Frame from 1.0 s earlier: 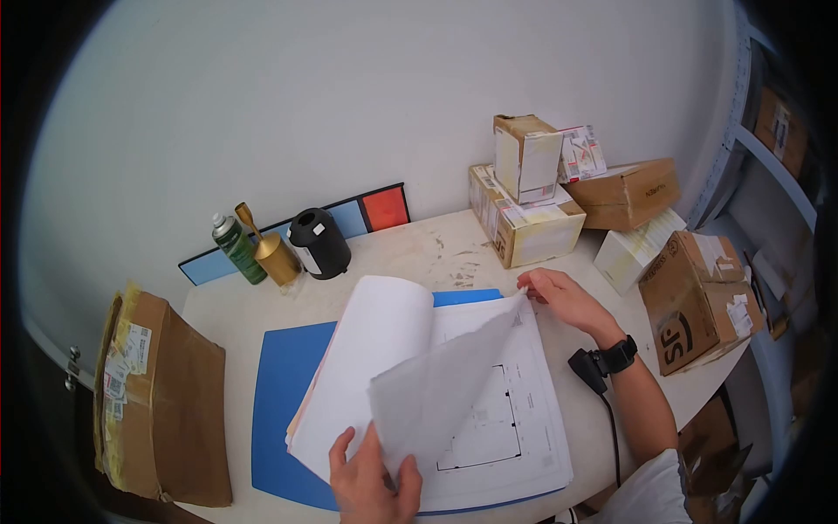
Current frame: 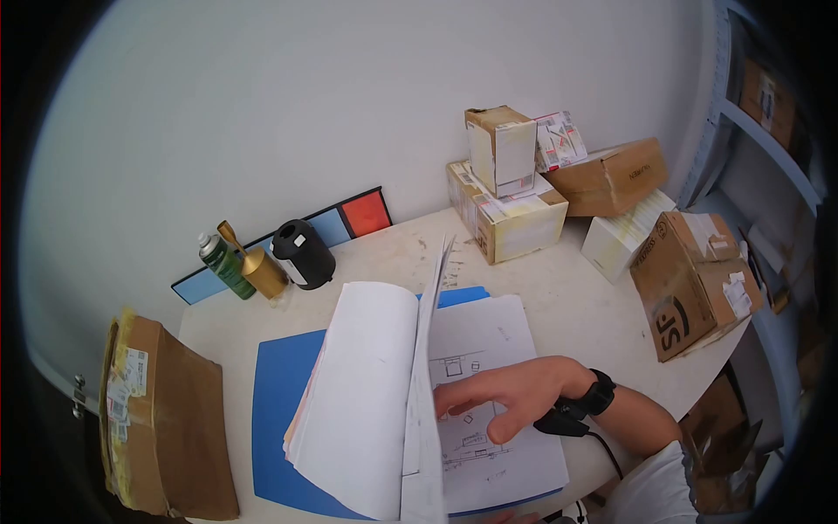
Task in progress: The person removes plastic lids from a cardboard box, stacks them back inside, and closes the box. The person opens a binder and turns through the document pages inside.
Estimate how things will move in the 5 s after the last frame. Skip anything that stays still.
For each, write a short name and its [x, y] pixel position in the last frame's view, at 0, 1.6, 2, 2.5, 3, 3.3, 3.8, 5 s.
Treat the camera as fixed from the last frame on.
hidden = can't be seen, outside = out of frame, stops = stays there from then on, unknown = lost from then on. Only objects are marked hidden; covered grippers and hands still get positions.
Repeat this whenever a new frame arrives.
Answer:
dark blue binder: [406, 413] [406, 413] [406, 413] [406, 413] [384, 417] [394, 421] [489, 395] [370, 420]
stack of document pages: hidden hidden [357, 384] [362, 397] [475, 390] [483, 403] hidden [402, 411]
bright blue binder with white spine: [461, 296] [461, 296] [461, 296] [461, 296] [461, 296] [461, 296] [376, 406] [344, 368]

